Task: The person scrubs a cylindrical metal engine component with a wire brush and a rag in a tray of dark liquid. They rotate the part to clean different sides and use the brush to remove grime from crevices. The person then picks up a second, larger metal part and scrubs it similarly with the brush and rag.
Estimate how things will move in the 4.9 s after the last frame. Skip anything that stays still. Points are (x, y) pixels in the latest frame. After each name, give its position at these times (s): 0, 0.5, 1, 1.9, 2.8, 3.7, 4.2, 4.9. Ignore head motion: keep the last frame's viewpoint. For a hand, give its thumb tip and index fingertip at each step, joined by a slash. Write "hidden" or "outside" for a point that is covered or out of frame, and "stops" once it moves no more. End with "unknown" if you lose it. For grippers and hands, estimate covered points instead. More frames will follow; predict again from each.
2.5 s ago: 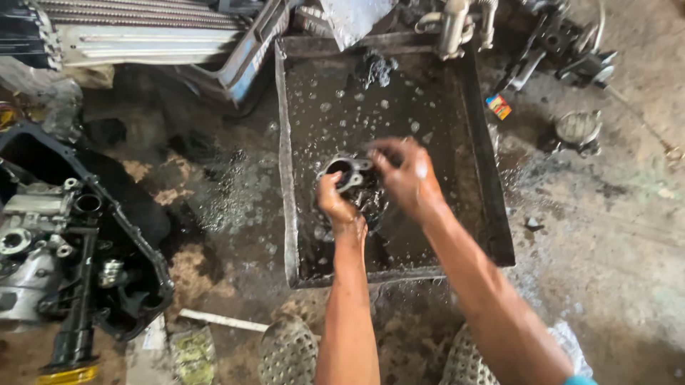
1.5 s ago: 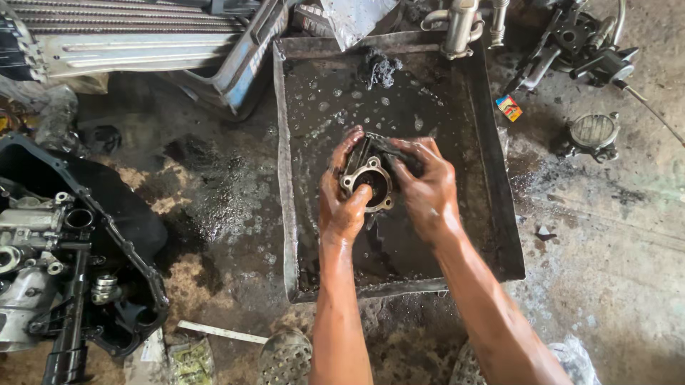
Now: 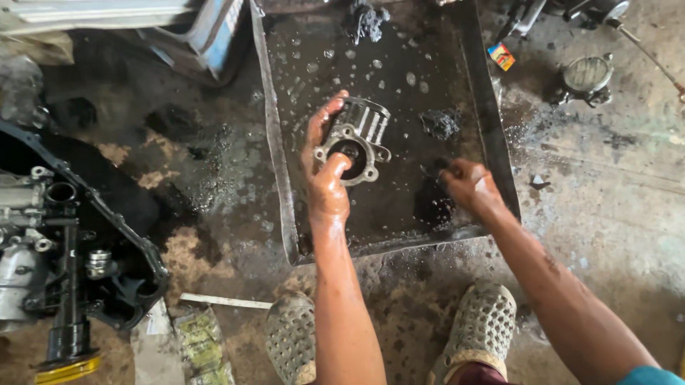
cylindrical metal engine housing: (356, 141) (332, 146) (326, 152) (336, 152) (342, 150) (339, 151) stops
flat metal scraper tool: hidden hidden hidden (424, 138) (387, 109) (393, 108) (394, 106) (393, 115)
left hand: (343, 164)/(339, 106) (321, 168)/(318, 111) (315, 170)/(312, 118) (325, 172)/(324, 118) (330, 172)/(334, 113) (325, 175)/(331, 115) (321, 175)/(328, 118) (318, 174)/(332, 119)
right hand: (443, 174)/(450, 169) (377, 177)/(386, 150) (403, 203)/(396, 177) (428, 146)/(420, 135) (377, 127)/(390, 101) (385, 126)/(398, 104) (378, 130)/(393, 105) (379, 140)/(389, 112)

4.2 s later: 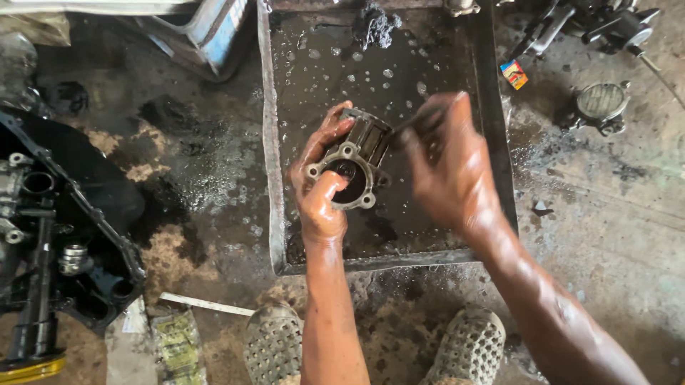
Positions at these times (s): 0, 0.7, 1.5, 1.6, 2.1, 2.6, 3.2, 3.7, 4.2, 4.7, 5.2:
cylindrical metal engine housing: (352, 160) (352, 165) (367, 165) (363, 167) (348, 164) (358, 161) (361, 163) (386, 160) (378, 166) (400, 163) (387, 167)
flat metal scraper tool: (417, 122) (415, 131) (429, 122) (419, 136) (405, 144) (426, 115) (443, 116) (453, 100) (429, 120) (437, 94) (422, 105)
left hand: (335, 185)/(348, 127) (332, 184)/(352, 129) (351, 190)/(366, 132) (349, 191)/(365, 129) (327, 181)/(343, 124) (329, 165)/(350, 128) (350, 187)/(322, 109) (374, 187)/(355, 112) (369, 195)/(353, 121) (397, 196)/(353, 111) (384, 192)/(357, 116)
right hand: (398, 145)/(417, 122) (398, 155)/(412, 128) (410, 136)/(428, 110) (401, 151)/(417, 122) (407, 142)/(427, 119) (402, 141)/(422, 119) (420, 132)/(438, 107) (425, 122)/(446, 96) (423, 125)/(433, 105) (420, 115)/(429, 99) (400, 129)/(403, 112)

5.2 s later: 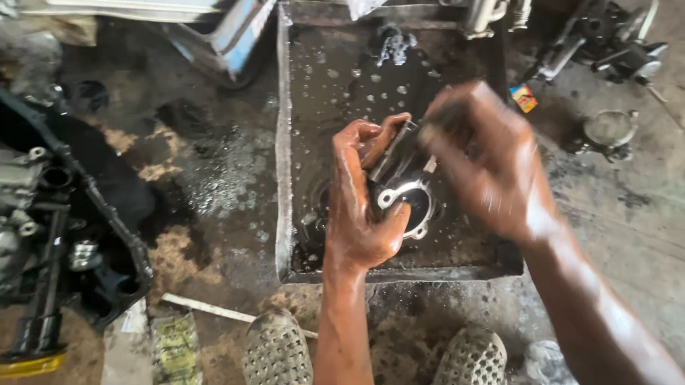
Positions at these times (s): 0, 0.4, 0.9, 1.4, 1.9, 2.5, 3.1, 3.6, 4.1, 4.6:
cylindrical metal engine housing: (402, 180) (394, 179) (383, 173) (377, 189) (395, 186) (385, 175) (382, 175) (375, 171) (354, 163) (348, 155)
flat metal scraper tool: (441, 121) (442, 126) (460, 127) (411, 156) (457, 140) (451, 157) (422, 151) (432, 152) (421, 180) (408, 181)
left hand: (397, 203)/(375, 128) (380, 198)/(365, 124) (366, 173)/(370, 137) (294, 152)/(388, 149) (336, 143)/(396, 153) (317, 142)/(377, 134) (315, 143)/(353, 137) (324, 155)/(353, 151) (301, 167)/(327, 148) (291, 167)/(314, 137)
right hand: (418, 143)/(421, 126) (431, 136)/(442, 121) (458, 143)/(459, 132) (393, 193)/(393, 172) (454, 154)/(449, 145) (455, 159)/(451, 159) (429, 154)/(430, 147) (431, 158)/(431, 159) (420, 177)/(412, 185) (411, 179)/(406, 186)

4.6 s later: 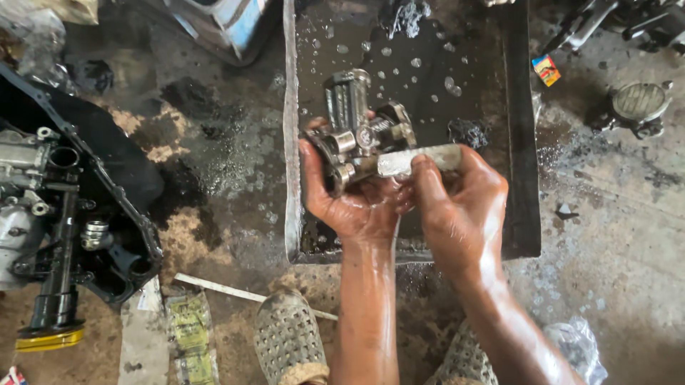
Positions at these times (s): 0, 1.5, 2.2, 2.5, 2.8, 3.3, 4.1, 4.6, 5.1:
cylindrical metal engine housing: (355, 134) (361, 146) (367, 147) (367, 150) (376, 156) (368, 157) (396, 166) (400, 158) (395, 162)
flat metal scraper tool: (418, 160) (405, 181) (453, 123) (448, 127) (443, 126) (434, 139) (495, 103) (468, 119) (466, 117)
left hand: (297, 146)/(320, 115) (300, 150)/(341, 102) (312, 143)/(339, 121) (312, 143)/(337, 128) (321, 159)/(355, 139) (316, 169)/(348, 148) (343, 162)/(374, 142) (344, 146)/(374, 132) (354, 158)/(384, 108)
right hand: (422, 158)/(416, 165) (405, 171)/(403, 177) (456, 127)/(468, 106) (447, 130)/(457, 105) (436, 139)/(445, 136) (427, 133)/(425, 144) (498, 104)/(495, 109) (456, 130)/(460, 130) (466, 113)/(471, 119)

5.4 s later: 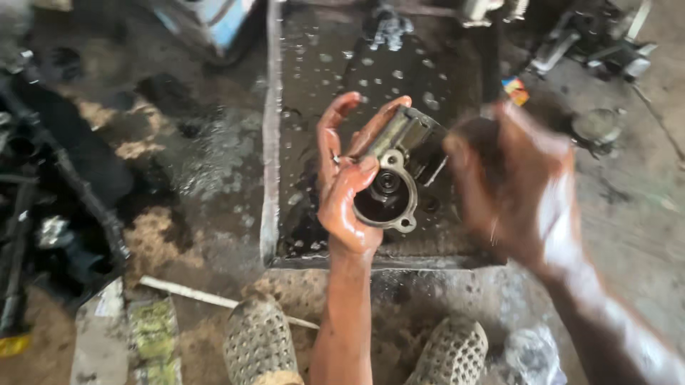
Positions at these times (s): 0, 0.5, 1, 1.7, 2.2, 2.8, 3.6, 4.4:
cylindrical metal engine housing: (394, 169) (346, 156) (348, 146) (400, 144) (379, 125) (372, 128) (350, 145) (374, 118)
dark scouring rag: (460, 137) (460, 137) (384, 75) (424, 82) (395, 113) (412, 104) (431, 97) (562, 146)
flat metal scraper tool: (471, 134) (400, 188) hidden hidden hidden hidden hidden hidden
left hand: (365, 166)/(354, 94) (287, 141)/(333, 134) (294, 143)/(345, 133) (384, 131)/(389, 125) (383, 113)/(401, 116) (390, 113)/(384, 110) (338, 127)/(331, 123) (333, 106)/(374, 108)
right hand: (457, 126)/(469, 126) (411, 161)/(420, 155) (388, 137)/(391, 112) (429, 98)/(410, 88) (399, 125)/(419, 73) (418, 122)/(412, 117) (402, 107)/(408, 91) (399, 168)/(395, 131)

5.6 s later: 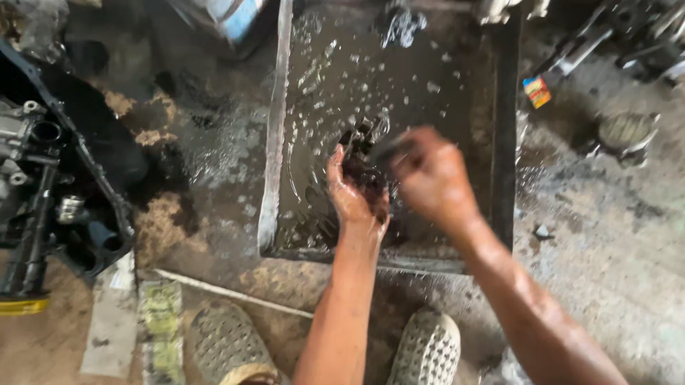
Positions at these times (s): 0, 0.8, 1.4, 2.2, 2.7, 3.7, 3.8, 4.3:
cylindrical metal engine housing: (364, 152) (366, 163) (365, 172) (376, 176) (363, 171) (367, 162) (386, 169) (385, 156)
dark scouring rag: (390, 153) (395, 139) (410, 131) (381, 129) (418, 164) (379, 138) (401, 131) (434, 149)
left hand: (338, 145)/(357, 148) (344, 165)/(359, 162) (345, 178)/(345, 157) (361, 158)/(368, 144) (334, 162)/(351, 157) (368, 161)/(383, 149) (378, 158)/(391, 150) (355, 152)/(373, 139)
right hand: (396, 158)/(399, 139) (392, 145)/(391, 132) (420, 162)/(410, 140) (384, 132)/(370, 124) (414, 172)/(413, 146) (377, 133)/(396, 123) (393, 116)/(410, 124) (422, 176)/(413, 148)

